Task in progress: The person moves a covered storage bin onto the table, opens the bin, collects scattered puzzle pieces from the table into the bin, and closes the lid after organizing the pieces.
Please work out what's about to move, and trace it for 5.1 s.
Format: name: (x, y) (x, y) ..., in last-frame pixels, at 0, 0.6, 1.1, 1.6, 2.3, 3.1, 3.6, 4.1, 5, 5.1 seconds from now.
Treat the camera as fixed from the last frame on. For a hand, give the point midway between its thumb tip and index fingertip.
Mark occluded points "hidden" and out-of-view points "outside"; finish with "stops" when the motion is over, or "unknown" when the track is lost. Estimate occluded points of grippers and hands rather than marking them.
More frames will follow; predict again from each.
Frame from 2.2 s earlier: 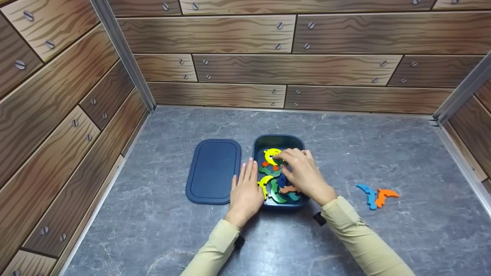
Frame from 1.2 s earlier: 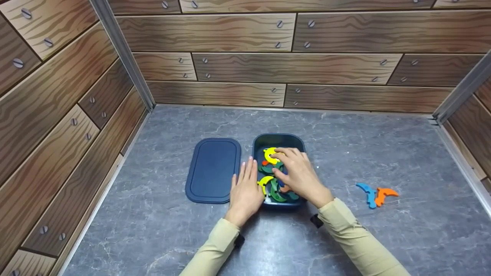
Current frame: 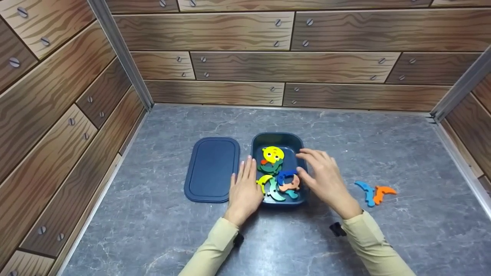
orange puzzle piece: (383, 192) (383, 192) (383, 192) (383, 192) (383, 192) (382, 193) (379, 196) (376, 192) (355, 177) (352, 175)
right hand: (302, 165) (324, 166) (345, 171) (363, 176) (380, 183) (380, 196) (380, 197) (377, 194) (359, 181) (356, 179)

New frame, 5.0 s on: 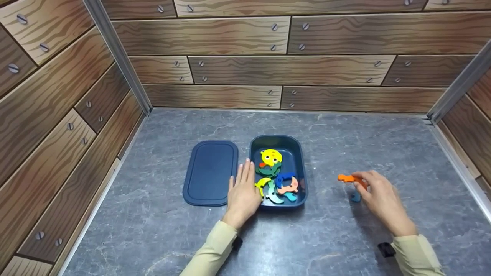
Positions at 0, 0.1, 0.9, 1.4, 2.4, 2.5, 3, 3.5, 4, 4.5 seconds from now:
orange puzzle piece: (351, 179) (349, 177) (338, 171) (329, 165) (301, 159) (299, 159) (288, 159) (280, 161) (271, 166) (269, 178)
right hand: (356, 183) (354, 181) (345, 175) (335, 169) (308, 162) (306, 161) (295, 162) (287, 163) (282, 163) (290, 165)

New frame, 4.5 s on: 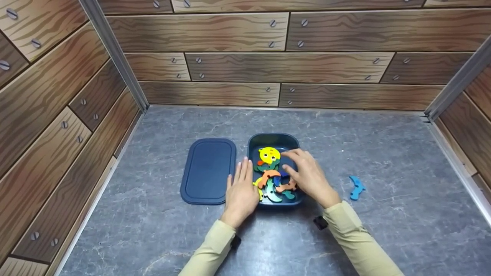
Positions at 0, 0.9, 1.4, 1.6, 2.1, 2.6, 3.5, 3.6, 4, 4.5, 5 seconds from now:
light blue puzzle piece: (358, 186) (358, 186) (358, 186) (358, 186) (358, 186) (355, 191) (350, 190) (350, 189) (347, 187) (344, 181) (336, 175)
right hand: (288, 163) (328, 163) (346, 165) (352, 168) (360, 185) (355, 193) (354, 192) (353, 191) (349, 187) (344, 182) (337, 177)

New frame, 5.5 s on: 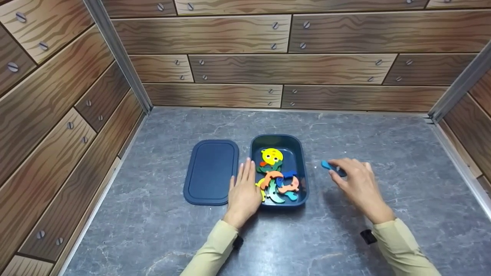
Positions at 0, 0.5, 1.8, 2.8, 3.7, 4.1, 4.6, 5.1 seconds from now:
light blue puzzle piece: (331, 167) (320, 160) (279, 160) (288, 162) stops
left hand: (262, 175) (263, 175) (263, 175) (263, 173) (220, 168) (210, 170) (202, 177) (199, 179)
right hand: (333, 171) (322, 165) (283, 165) (276, 173) (233, 193) (228, 195) (232, 191) (234, 193)

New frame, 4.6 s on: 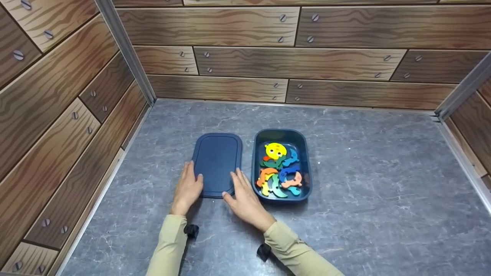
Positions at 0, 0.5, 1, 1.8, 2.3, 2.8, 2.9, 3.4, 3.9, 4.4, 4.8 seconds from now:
dark blue bin lid: (216, 165) (216, 165) (214, 165) (212, 170) (210, 166) (212, 161) (213, 160) (227, 158) (243, 158) (257, 157) (271, 158)
left hand: (205, 170) (203, 172) (201, 171) (194, 180) (191, 178) (192, 173) (193, 172) (206, 172) (222, 174) (235, 171) (247, 170)
right hand: (236, 184) (237, 186) (236, 185) (240, 183) (239, 181) (242, 177) (244, 176) (258, 173) (274, 174) (289, 174) (302, 176)

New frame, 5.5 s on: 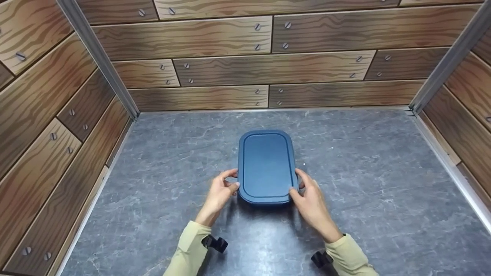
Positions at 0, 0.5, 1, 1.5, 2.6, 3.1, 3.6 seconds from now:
left hand: (246, 179) (246, 179) (247, 181) (256, 172) (271, 174) (265, 153) (265, 145)
right hand: (299, 180) (299, 180) (299, 182) (287, 174) (274, 174) (279, 152) (272, 146)

